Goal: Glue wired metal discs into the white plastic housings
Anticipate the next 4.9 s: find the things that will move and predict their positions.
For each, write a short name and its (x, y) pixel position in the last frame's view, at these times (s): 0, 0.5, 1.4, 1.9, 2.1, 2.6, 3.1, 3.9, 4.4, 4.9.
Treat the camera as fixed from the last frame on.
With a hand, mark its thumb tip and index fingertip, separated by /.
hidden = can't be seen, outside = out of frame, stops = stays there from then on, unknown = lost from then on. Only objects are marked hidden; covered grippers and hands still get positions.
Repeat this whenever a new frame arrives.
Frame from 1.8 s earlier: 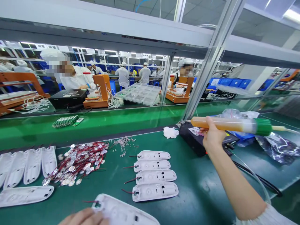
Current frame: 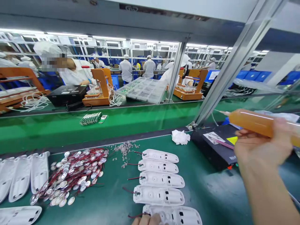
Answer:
large amber glue syringe with green cap: (270, 126) (232, 138) (200, 146) (197, 148) (197, 148) (197, 147) (200, 149) (195, 146) stops
right hand: (274, 122)/(268, 123) (215, 131)/(218, 132) (171, 149)/(177, 145) (168, 148)/(175, 145) (168, 150)/(174, 145) (168, 148)/(176, 145) (170, 151)/(177, 145) (169, 149)/(174, 146) stops

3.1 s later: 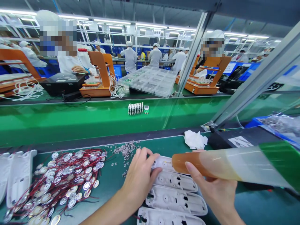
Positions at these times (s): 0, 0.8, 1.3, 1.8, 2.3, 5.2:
large amber glue syringe with green cap: (235, 164) (231, 161) (229, 161) (229, 161) (232, 158) hidden
white plastic housing with red wire: (174, 181) (174, 181) (174, 181) (174, 181) (174, 181) (168, 179)
left hand: (156, 165)/(160, 157) (156, 166)/(161, 157) (155, 166)/(161, 158) (155, 165)/(160, 158) (155, 165)/(161, 157) (153, 181)/(156, 169)
right hand: (186, 160)/(195, 152) (187, 160)/(193, 154) (186, 158)/(192, 156) (185, 158)/(193, 155) (189, 156)/(192, 158) unknown

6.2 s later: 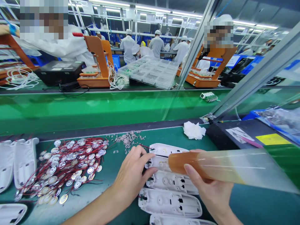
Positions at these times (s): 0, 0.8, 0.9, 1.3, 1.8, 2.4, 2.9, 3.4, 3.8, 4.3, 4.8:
large amber glue syringe with green cap: (239, 167) (239, 168) (239, 168) (236, 167) (233, 167) (234, 165) (237, 162) (246, 178) (254, 195) (238, 191) (237, 190)
left hand: (152, 166)/(156, 156) (152, 166)/(156, 156) (152, 166)/(156, 156) (152, 166)/(156, 157) (153, 167)/(156, 157) (153, 167)/(156, 157) (153, 166)/(156, 156) (152, 165)/(156, 155) (158, 188)/(161, 172) (157, 186)/(161, 174) (156, 185)/(161, 174)

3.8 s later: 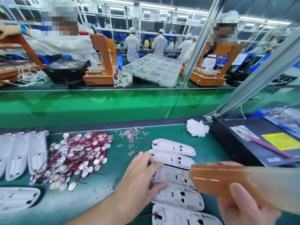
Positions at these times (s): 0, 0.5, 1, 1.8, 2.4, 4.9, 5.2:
large amber glue syringe with green cap: (255, 186) (240, 182) (239, 182) (240, 182) (242, 179) (238, 194) (240, 194)
white plastic housing with red wire: (176, 177) (172, 174) (172, 174) (173, 174) (174, 174) (173, 171) (173, 171)
white plastic housing with red wire: (175, 197) (175, 197) (175, 197) (175, 197) (175, 197) (172, 189) (172, 189)
left hand: (161, 180)/(163, 165) (159, 178)/(164, 167) (159, 177)/(163, 167) (160, 177)/(164, 167) (159, 177)/(164, 167) (154, 192)/(159, 177) (154, 191)/(160, 177)
right hand: (229, 173)/(230, 167) (200, 174)/(208, 166) (198, 174)/(204, 165) (198, 173)/(205, 164) (202, 171)/(208, 165) (201, 187)/(204, 174) (200, 189)/(207, 174)

